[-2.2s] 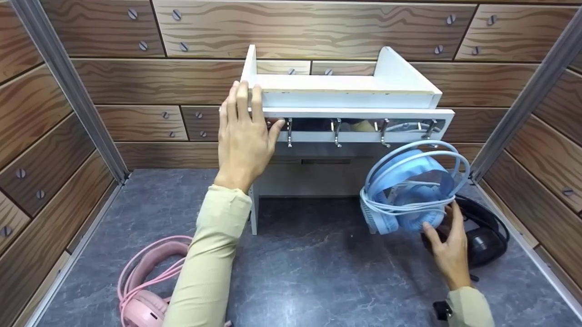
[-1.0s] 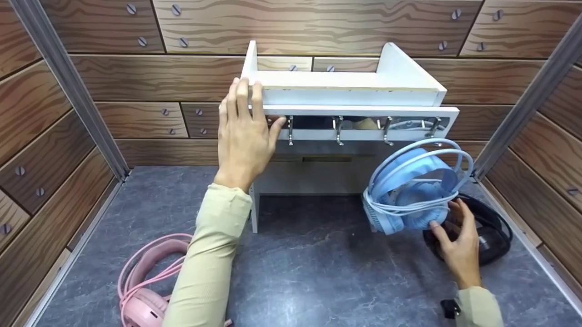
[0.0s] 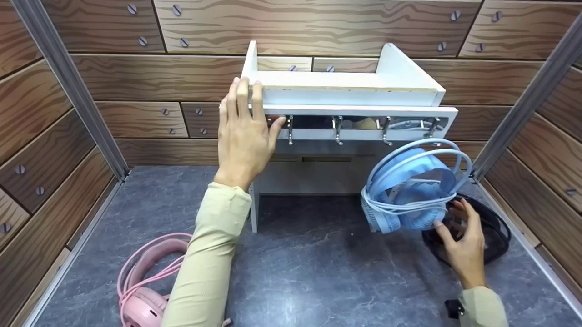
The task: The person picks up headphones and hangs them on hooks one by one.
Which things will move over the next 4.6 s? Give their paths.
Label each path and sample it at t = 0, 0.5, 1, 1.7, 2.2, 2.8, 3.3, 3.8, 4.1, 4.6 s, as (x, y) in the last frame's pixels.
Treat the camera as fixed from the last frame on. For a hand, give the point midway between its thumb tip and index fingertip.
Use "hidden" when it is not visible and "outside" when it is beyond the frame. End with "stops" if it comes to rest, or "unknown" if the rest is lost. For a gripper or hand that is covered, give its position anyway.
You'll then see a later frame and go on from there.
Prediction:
right hand: (453, 213) (455, 214) (455, 215) (458, 216) (462, 217) stops

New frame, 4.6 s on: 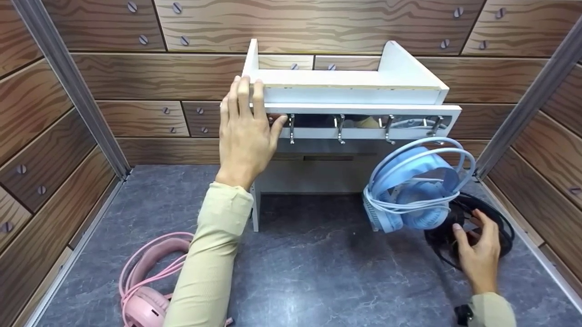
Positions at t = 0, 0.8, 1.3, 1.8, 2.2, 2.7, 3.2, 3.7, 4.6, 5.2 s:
right hand: (469, 219) (475, 222) (478, 224) (478, 224) (480, 227) (487, 229) (494, 232) (494, 233) (494, 238) (498, 239)

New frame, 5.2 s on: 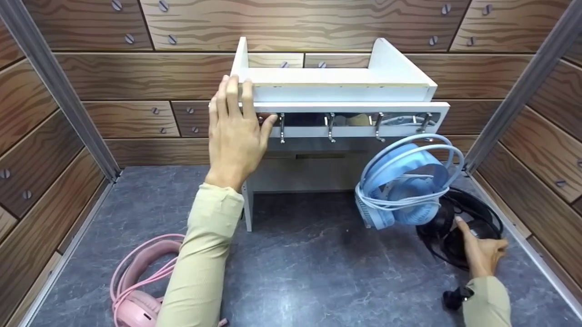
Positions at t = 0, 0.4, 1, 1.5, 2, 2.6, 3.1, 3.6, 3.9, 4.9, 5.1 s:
black headphones: (461, 225) (461, 225) (460, 223) (461, 224) (461, 226) (465, 224) (468, 224) (469, 222) (472, 222) (478, 218) (480, 218)
right hand: (487, 233) (485, 232) (484, 233) (484, 232) (481, 231) (491, 229) (494, 231) (499, 232) (502, 233) (507, 234) (507, 233)

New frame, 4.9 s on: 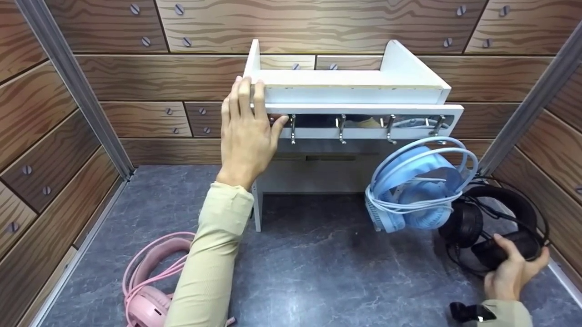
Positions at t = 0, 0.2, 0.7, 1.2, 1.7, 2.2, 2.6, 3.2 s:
black headphones: (493, 224) (494, 224) (494, 222) (498, 222) (500, 221) (500, 219) (507, 217) (511, 218)
right hand: (523, 242) (524, 241) (524, 240) (527, 241) (531, 243) (531, 243) (537, 243) (542, 247)

